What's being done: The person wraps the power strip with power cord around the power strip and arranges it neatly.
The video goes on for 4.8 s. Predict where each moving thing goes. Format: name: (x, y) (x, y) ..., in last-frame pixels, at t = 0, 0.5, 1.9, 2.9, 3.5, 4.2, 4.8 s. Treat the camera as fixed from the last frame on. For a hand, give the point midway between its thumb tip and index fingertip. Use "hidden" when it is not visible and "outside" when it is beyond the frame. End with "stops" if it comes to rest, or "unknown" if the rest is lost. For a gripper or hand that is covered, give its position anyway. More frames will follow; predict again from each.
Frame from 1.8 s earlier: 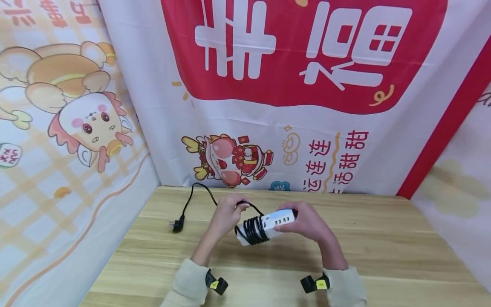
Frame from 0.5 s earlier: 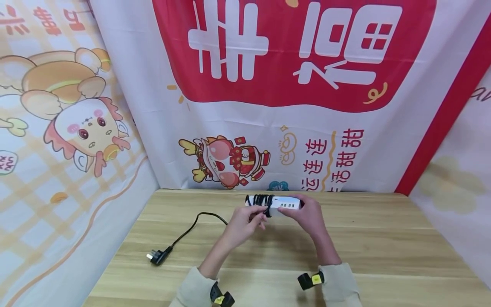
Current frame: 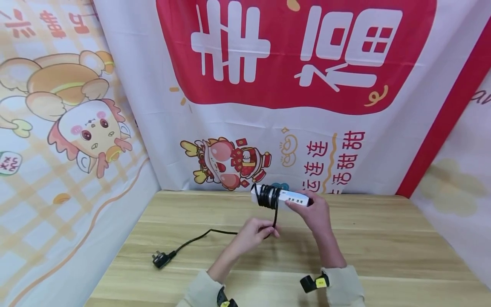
white power strip with black cord: (279, 198) (270, 197) (256, 215) (256, 238) (262, 226) (273, 208) (280, 201)
left hand: (273, 231) (272, 232) (244, 217) (245, 208) (252, 209) (261, 211) (268, 219)
right hand: (286, 196) (280, 196) (265, 208) (264, 229) (267, 221) (278, 204) (285, 200)

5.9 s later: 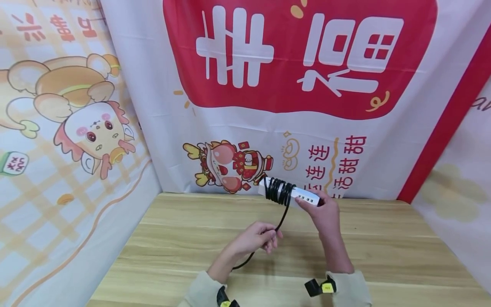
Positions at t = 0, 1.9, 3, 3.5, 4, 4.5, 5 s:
white power strip with black cord: (288, 193) (253, 219) (261, 239) (268, 225) (277, 212) (282, 205) (276, 203)
right hand: (297, 195) (265, 212) (268, 230) (272, 220) (282, 209) (288, 203) (285, 201)

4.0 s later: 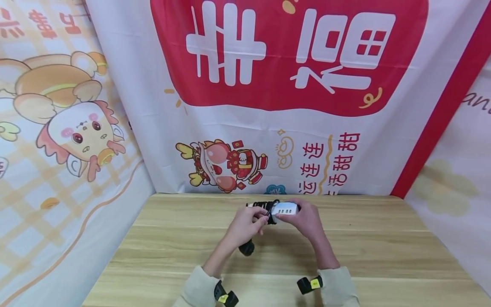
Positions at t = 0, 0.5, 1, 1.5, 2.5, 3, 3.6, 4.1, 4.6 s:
white power strip with black cord: (272, 211) (277, 204) (271, 202) (262, 206) (250, 219) (256, 231) (260, 249) (259, 255) (260, 256)
left hand: (265, 217) (276, 228) (276, 230) (269, 224) unknown
right hand: (277, 208) (283, 201) (280, 200) (271, 202) (259, 215) (266, 232) (270, 252) (270, 256) (274, 236)

